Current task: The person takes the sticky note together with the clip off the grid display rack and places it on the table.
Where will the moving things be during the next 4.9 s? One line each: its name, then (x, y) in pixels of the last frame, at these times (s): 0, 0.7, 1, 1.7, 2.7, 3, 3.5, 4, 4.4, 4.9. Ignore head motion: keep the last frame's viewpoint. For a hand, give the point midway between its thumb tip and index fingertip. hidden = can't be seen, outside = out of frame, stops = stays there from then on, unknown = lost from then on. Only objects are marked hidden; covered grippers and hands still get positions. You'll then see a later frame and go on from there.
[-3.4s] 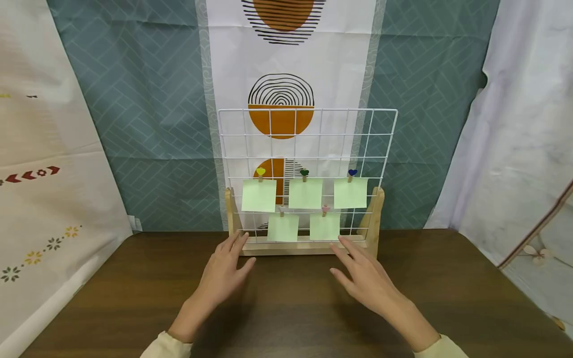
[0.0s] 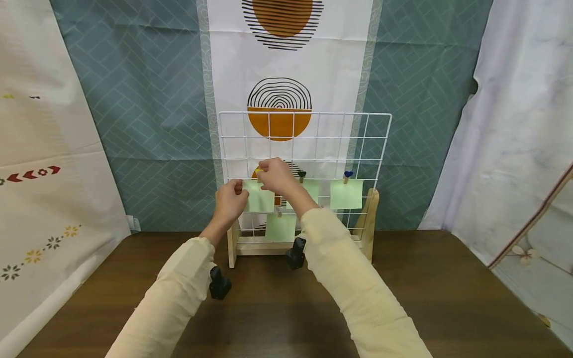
light green sticky note: (260, 197) (260, 197) (260, 197) (260, 197) (260, 198) (259, 199) (257, 208) (256, 221) (248, 238) (236, 259)
yellow heart clip: (259, 173) (259, 175) (259, 175) (258, 175) (261, 170) (263, 171) (276, 182) (299, 194) (317, 211) (343, 229)
left hand: (240, 187) (242, 183) (242, 182) (243, 182) (243, 183) (241, 185) (239, 194) (237, 209) (231, 224) (219, 245)
right hand: (255, 168) (251, 171) (252, 171) (252, 172) (256, 166) (258, 168) (271, 179) (295, 190) (312, 208) (340, 225)

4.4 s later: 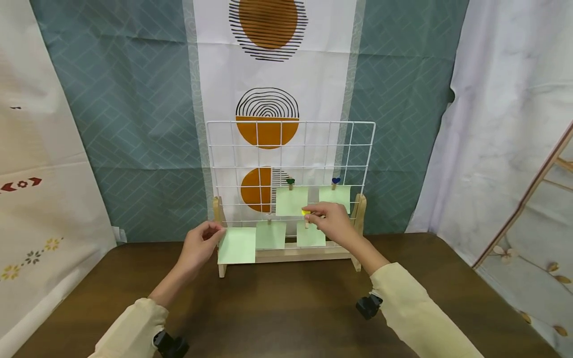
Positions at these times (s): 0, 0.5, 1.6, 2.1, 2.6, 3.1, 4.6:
light green sticky note: (237, 246) (226, 267) (212, 290) (209, 289) (207, 291) stops
yellow heart clip: (306, 217) (333, 234) (373, 271) (374, 275) (376, 278) stops
left hand: (220, 232) (208, 253) (196, 277) (193, 278) (191, 281) (191, 282) (187, 271)
right hand: (301, 214) (329, 230) (368, 268) (370, 274) (372, 277) (373, 277) (376, 261)

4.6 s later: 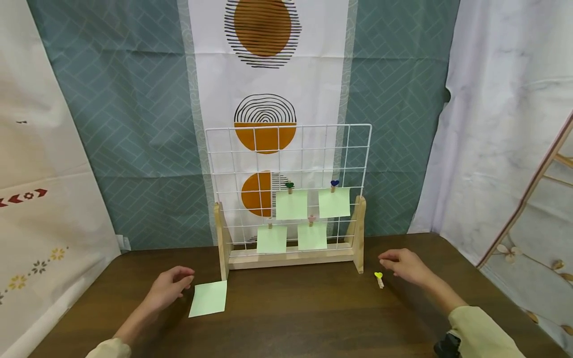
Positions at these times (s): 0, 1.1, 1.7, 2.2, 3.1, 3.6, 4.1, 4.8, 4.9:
left hand: (189, 277) (228, 255) (248, 241) (261, 224) (272, 204) stops
right hand: (377, 262) (348, 229) (328, 211) (309, 195) (292, 179) (289, 180) (286, 180) stops

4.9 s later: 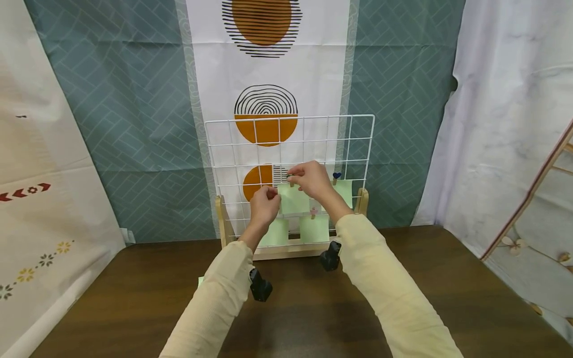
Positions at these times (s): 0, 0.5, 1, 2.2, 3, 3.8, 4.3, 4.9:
light green sticky note: (294, 199) (293, 199) (293, 198) (292, 199) (285, 224) (271, 236) (263, 250) (258, 263)
green heart clip: (291, 181) (291, 180) (291, 180) (294, 175) (293, 185) (301, 201) (321, 207) (341, 218)
left hand: (276, 194) (275, 193) (275, 193) (275, 195) (266, 220) (252, 234) (243, 246) (238, 260)
right hand: (285, 176) (285, 176) (286, 176) (290, 172) (287, 182) (296, 199) (317, 205) (338, 215)

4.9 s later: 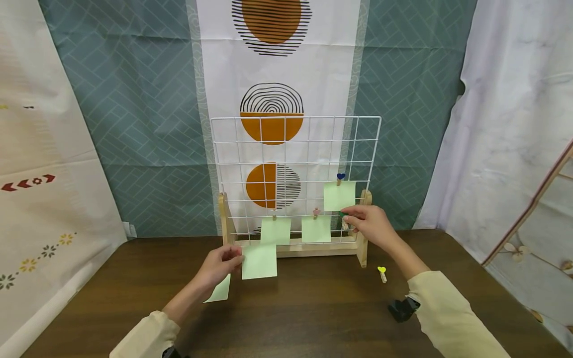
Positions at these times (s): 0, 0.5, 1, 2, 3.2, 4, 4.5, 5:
light green sticky note: (260, 262) (259, 268) (255, 272) (248, 278) (253, 278) (258, 292) stops
green heart clip: (345, 219) (361, 232) (373, 246) (394, 270) (394, 274) stops
left hand: (240, 258) (237, 266) (233, 272) (227, 278) (229, 277) (223, 274) (220, 266) (237, 262)
right hand: (341, 216) (356, 228) (369, 241) (389, 267) (393, 271) (397, 270) (395, 263) (385, 246)

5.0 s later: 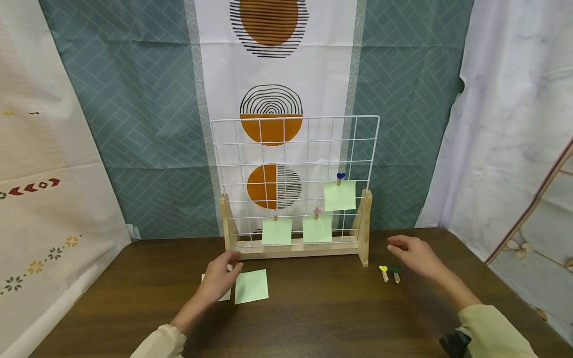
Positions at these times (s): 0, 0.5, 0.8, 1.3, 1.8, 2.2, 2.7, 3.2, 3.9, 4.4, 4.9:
left hand: (239, 262) (260, 252) (275, 246) (292, 241) (309, 231) (318, 221) (321, 208) (322, 201) (325, 195) stops
right hand: (386, 245) (376, 226) (370, 217) (364, 209) (358, 196) (351, 184) (344, 174) (340, 170) (335, 170) stops

